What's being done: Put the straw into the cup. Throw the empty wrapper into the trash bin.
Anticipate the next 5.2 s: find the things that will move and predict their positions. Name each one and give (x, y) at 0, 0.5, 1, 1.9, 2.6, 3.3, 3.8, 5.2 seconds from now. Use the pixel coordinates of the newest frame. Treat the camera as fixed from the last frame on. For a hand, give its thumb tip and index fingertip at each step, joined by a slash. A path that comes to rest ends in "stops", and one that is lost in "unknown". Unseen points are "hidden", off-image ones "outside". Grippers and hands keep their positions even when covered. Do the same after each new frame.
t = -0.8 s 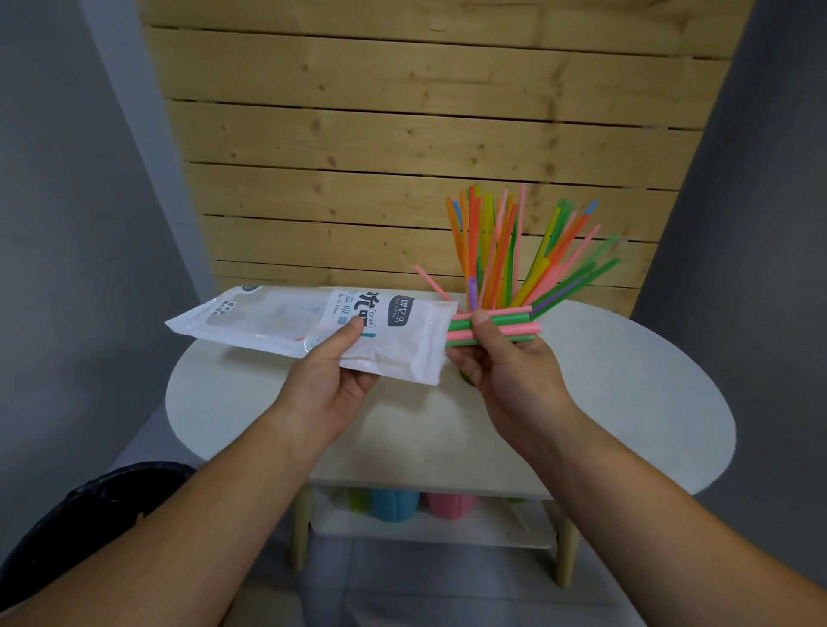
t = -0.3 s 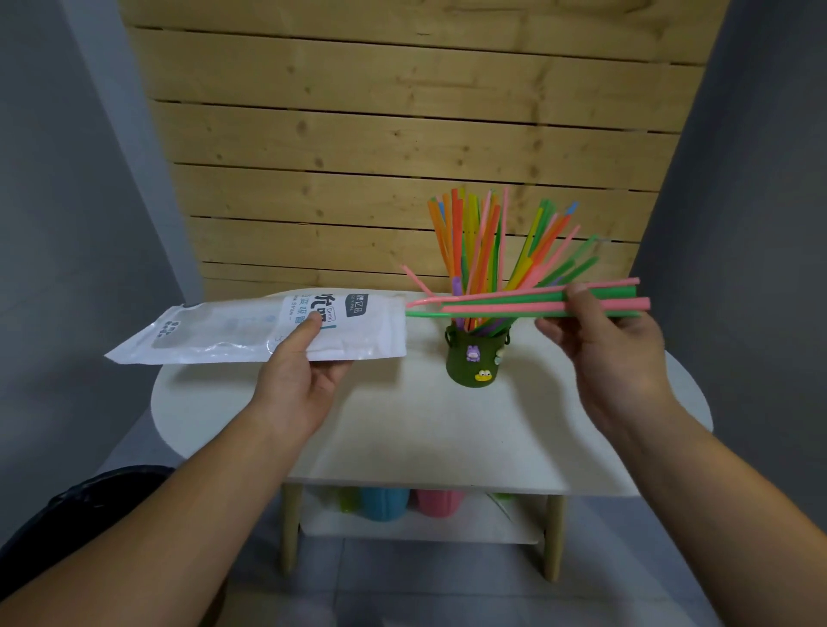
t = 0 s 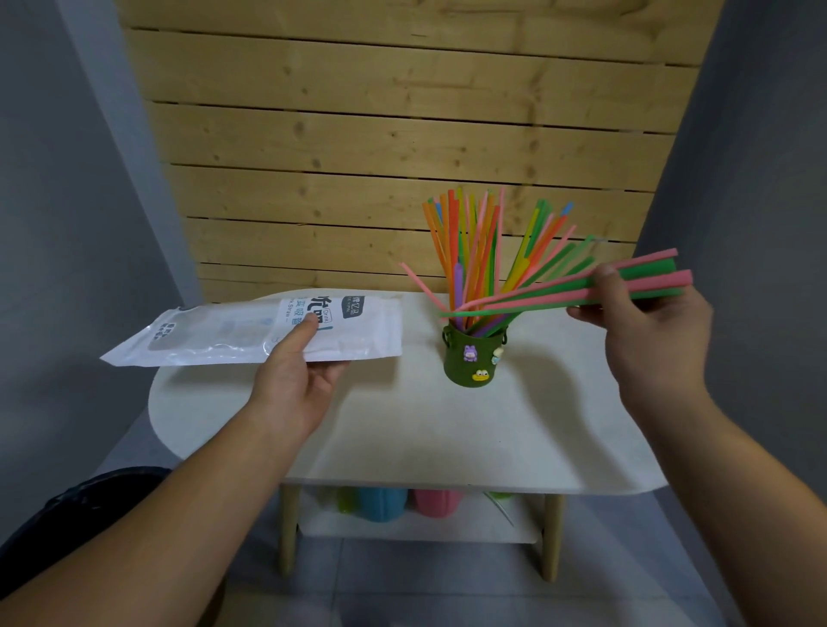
white plastic straw wrapper: (261, 330) (272, 329) (278, 329) (278, 331) (305, 345) (134, 474) (293, 281) (321, 342)
bunch of pink and green straws: (569, 290) (581, 286) (541, 296) (526, 286) hidden hidden hidden hidden
single orange straw: hidden hidden hidden hidden hidden hidden (290, 251) (561, 309)
left hand: (327, 315)/(325, 306) (338, 316)/(338, 306) (341, 318)/(341, 310) (338, 320)/(338, 314) (352, 346)/(355, 333) (129, 472)/(158, 462) (313, 322)/(308, 301) (357, 345)/(357, 344)
right hand: (604, 265)/(596, 272) (600, 263)/(596, 262) (547, 273)/(548, 281) (505, 286)/(501, 296) (450, 338)/(436, 380) (280, 432)/(264, 458) (401, 373)/(350, 389) (594, 288)/(591, 295)

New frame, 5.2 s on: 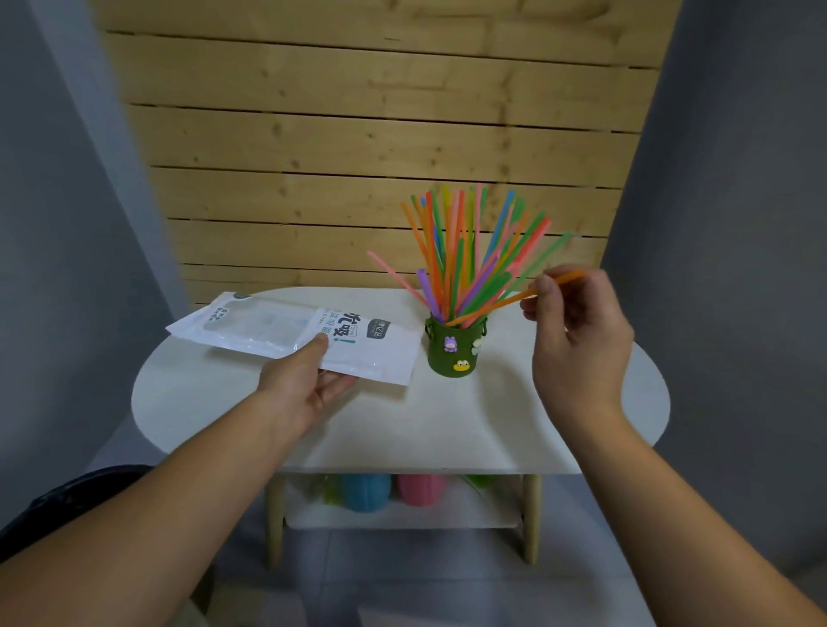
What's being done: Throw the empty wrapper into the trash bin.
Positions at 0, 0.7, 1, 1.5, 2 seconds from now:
white plastic straw wrapper: (300, 336) (295, 337) (292, 337) (232, 381) (117, 582)
single orange straw: (517, 297) (488, 286) hidden hidden hidden
left hand: (334, 339)/(334, 337) (320, 339)/(322, 335) (317, 338)/(321, 336) (236, 397)/(247, 388) (28, 609)/(26, 620)
right hand: (547, 277)/(541, 283) (490, 274)/(492, 285) (459, 309)/(484, 309) (344, 393)/(337, 407) (187, 534)/(181, 548)

